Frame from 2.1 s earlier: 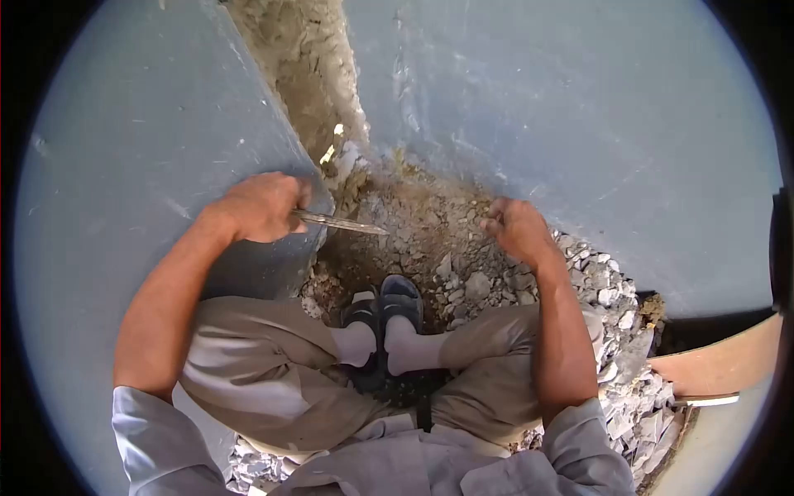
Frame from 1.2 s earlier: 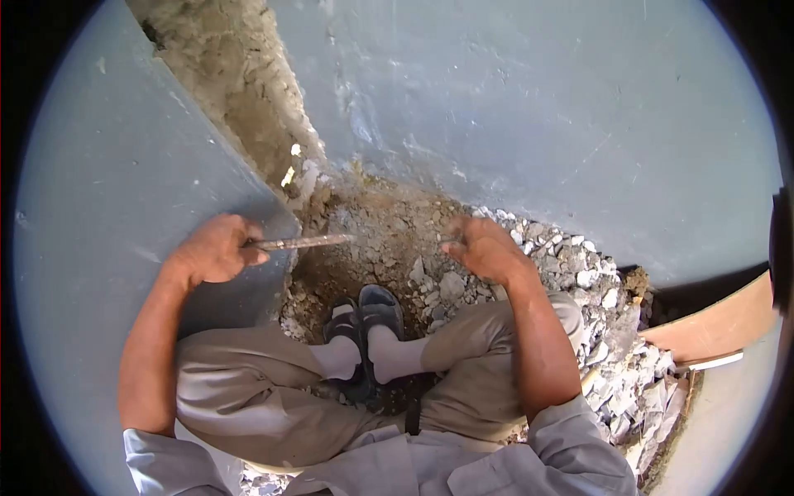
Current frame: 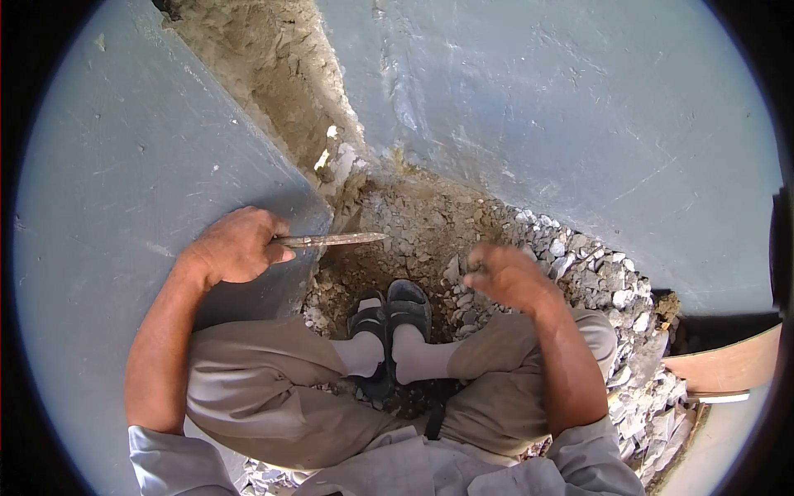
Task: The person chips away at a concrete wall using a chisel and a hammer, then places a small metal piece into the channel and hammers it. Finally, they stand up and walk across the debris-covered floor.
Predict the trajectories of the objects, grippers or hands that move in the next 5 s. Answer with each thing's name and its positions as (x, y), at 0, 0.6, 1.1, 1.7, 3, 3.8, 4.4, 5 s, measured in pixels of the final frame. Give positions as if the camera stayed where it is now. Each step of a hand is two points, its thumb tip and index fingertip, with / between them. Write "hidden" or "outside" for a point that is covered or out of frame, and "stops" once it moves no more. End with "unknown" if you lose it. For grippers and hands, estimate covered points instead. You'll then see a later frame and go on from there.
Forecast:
right hand: (470, 282)/(476, 262) (438, 334)/(439, 301) (416, 391)/(409, 365) (418, 400)/(408, 388) (420, 388)/(412, 361) (419, 395)/(412, 368) (416, 389)/(414, 381) (419, 384)/(416, 377)

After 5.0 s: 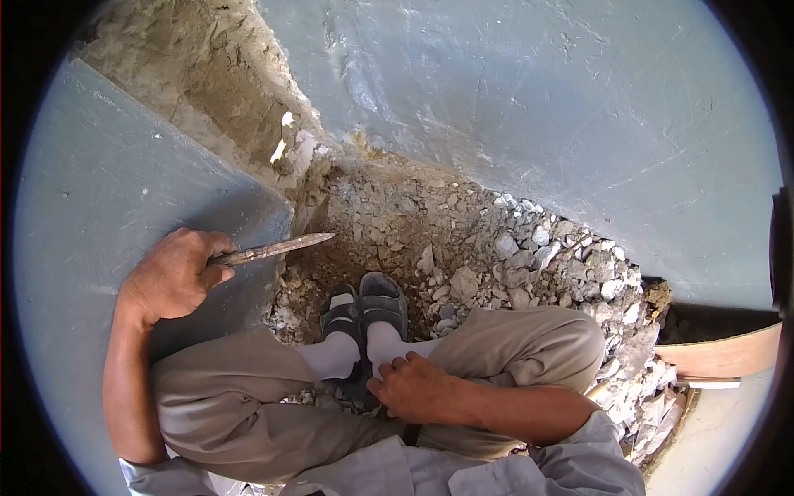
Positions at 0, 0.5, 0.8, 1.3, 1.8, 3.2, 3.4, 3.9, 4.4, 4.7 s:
pointed steel chisel: (264, 250) (262, 252) (261, 253) (261, 254) (259, 257) (263, 258) (262, 258) (328, 269) (294, 278) (273, 282)
left hand: (227, 275)/(225, 263) (225, 276)/(220, 269) (224, 278)/(221, 266) (225, 275)/(224, 266) (223, 279)/(223, 271) (226, 280)/(229, 267) (227, 282)/(231, 267) (290, 270)/(292, 267) (531, 207)/(537, 185) (298, 295)/(307, 281)
right hand: (392, 396)/(388, 387) (394, 409)/(385, 383) (393, 403)/(387, 389) (395, 402)/(390, 392) (397, 392)/(389, 376) (394, 395)/(390, 387) (395, 392)/(392, 383) (400, 391)/(393, 361) (410, 368)/(397, 346) (413, 362)/(413, 329)

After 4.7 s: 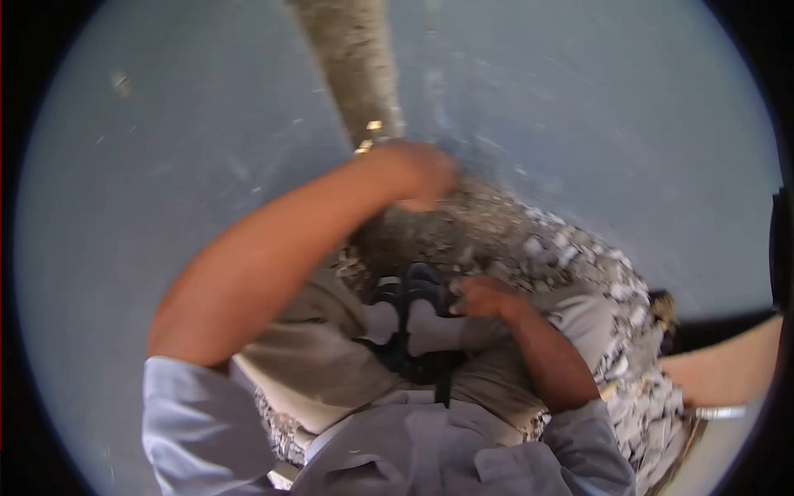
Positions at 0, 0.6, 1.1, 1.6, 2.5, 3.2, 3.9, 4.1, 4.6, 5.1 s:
pointed steel chisel: (382, 201) (352, 199) (343, 206) (348, 213) (386, 206) (389, 190) (417, 198) (424, 205) (412, 220) (404, 209)
hammer with black wrapped handle: hidden hidden hidden hidden (615, 369) (615, 369) (622, 360) (618, 346) (700, 252) (449, 131)
left hand: (412, 195)/(414, 194) (315, 207)/(310, 203) (312, 210)/(307, 206) (299, 209)/(303, 214) (337, 204)/(328, 197) (342, 181)/(338, 170) (391, 188)/(389, 192) (400, 214)/(394, 210) (424, 236)/(427, 236) (409, 216)/(414, 216)
right hand: (455, 313)/(457, 291) (610, 328)/(626, 354) (586, 396)/(591, 424) (584, 445)/(591, 464) (602, 374)/(617, 367) (569, 353)/(594, 333) (586, 341)/(595, 340) (582, 343)/(587, 337) (678, 262)/(683, 246) (453, 177)/(461, 174)

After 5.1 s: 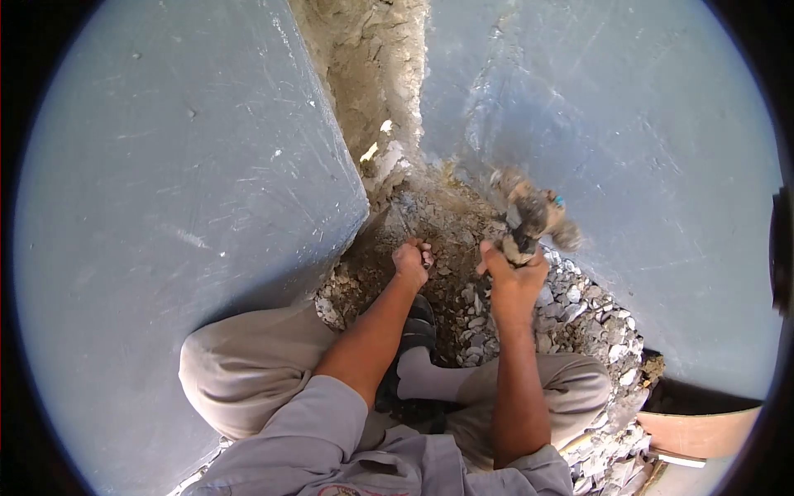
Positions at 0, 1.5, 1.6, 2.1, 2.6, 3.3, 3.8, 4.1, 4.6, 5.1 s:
pointed steel chisel: (408, 232) (410, 213) (407, 207) (405, 207) (404, 207) (406, 206) (405, 204) (402, 205) (403, 206) (420, 234)
hammer with black wrapped handle: (519, 242) (463, 223) (498, 187) (458, 191) (475, 209) (529, 176) (505, 170) (439, 236) (440, 234) (512, 237)
left hand: (414, 240)/(420, 242) (407, 205)/(413, 204) (403, 200)/(409, 198) (403, 198)/(412, 195) (403, 197)/(409, 196) (404, 197)/(409, 194) (403, 198)/(414, 192) (400, 197)/(411, 191) (400, 200)/(415, 195) (422, 237)/(429, 236)
right hand: (485, 244)/(496, 240) (457, 250)/(464, 245) (504, 215)/(509, 216) (464, 228)/(471, 220) (470, 233)/(477, 224) (541, 192)/(542, 189) (511, 200)/(517, 199) (428, 263)/(430, 261) (438, 250)/(442, 248) (488, 256)/(501, 242)

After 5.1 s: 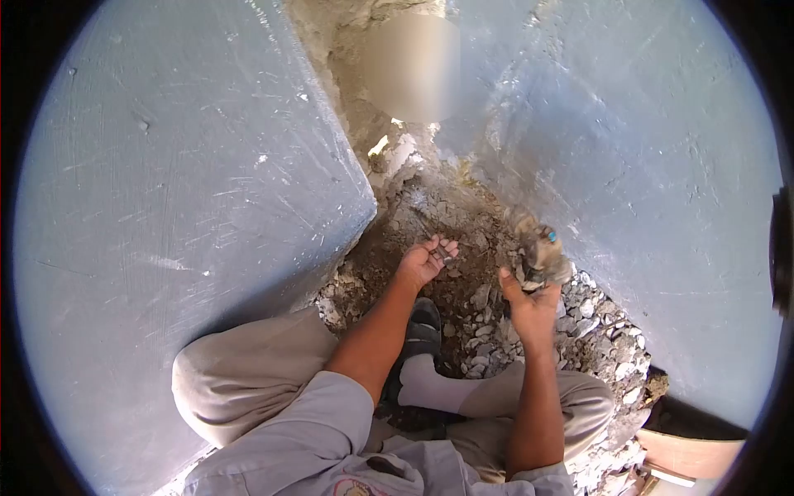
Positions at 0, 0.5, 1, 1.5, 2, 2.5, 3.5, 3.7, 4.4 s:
pointed steel chisel: (431, 234) (413, 223) (400, 219) (417, 229) (439, 219) (433, 201) stops
hammer with black wrapped handle: (538, 269) (490, 267) (429, 259) (443, 266) (515, 280) (581, 310) (614, 282) (473, 263) (490, 261)
left hand: (432, 238)/(440, 238) (409, 219)/(423, 213) (393, 222)/(398, 218) (421, 225)/(430, 222) (446, 220)/(451, 220) (436, 194)/(442, 194) stops
right hand: (504, 273)/(520, 258) (472, 279)/(481, 264) (426, 272)/(440, 265) (438, 283)/(449, 277) (490, 290)/(501, 276) (544, 267)/(557, 263) (575, 258)/(578, 258) (458, 275)/(460, 277) (470, 270)/(473, 270)

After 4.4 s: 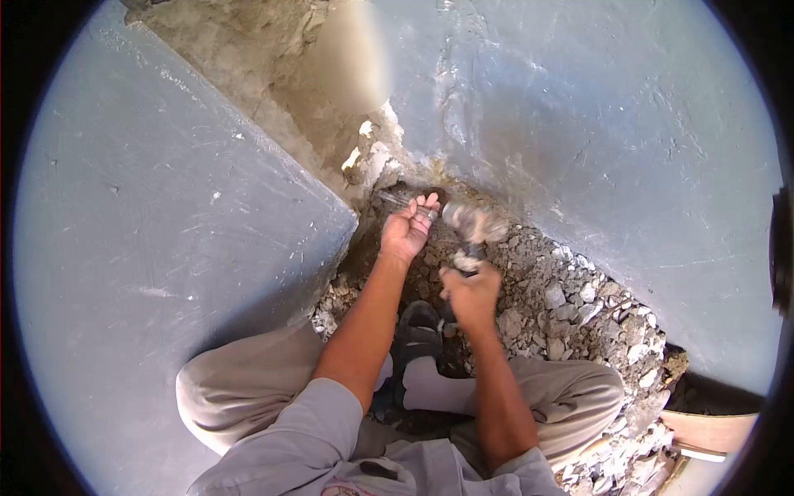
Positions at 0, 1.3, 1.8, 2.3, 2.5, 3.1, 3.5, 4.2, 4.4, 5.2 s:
pointed steel chisel: (408, 206) (406, 203) (404, 202) (399, 200) (401, 200) (403, 198) (402, 198) (399, 196) (402, 203) (394, 194)
hammer with black wrapped handle: (469, 257) (601, 291) (515, 237) (458, 247) (603, 279) (538, 268) (559, 213) (582, 268) (442, 243) (551, 190)
left hand: (414, 202)/(418, 200) (410, 197)/(412, 196) (401, 196)/(407, 195) (397, 190)/(403, 190) (397, 191)/(401, 192) (400, 191)/(405, 191) (399, 188)/(403, 189) (395, 188)/(401, 189) (400, 190)/(407, 191) (392, 183)/(400, 183)
right hand: (449, 269)/(453, 268) (576, 245)/(574, 232) (489, 249)/(499, 243) (439, 260)/(447, 252) (556, 244)/(555, 230) (478, 252)/(482, 240) (513, 214)/(520, 206) (498, 226)/(496, 227) (425, 258)/(432, 251) (498, 194)/(508, 188)

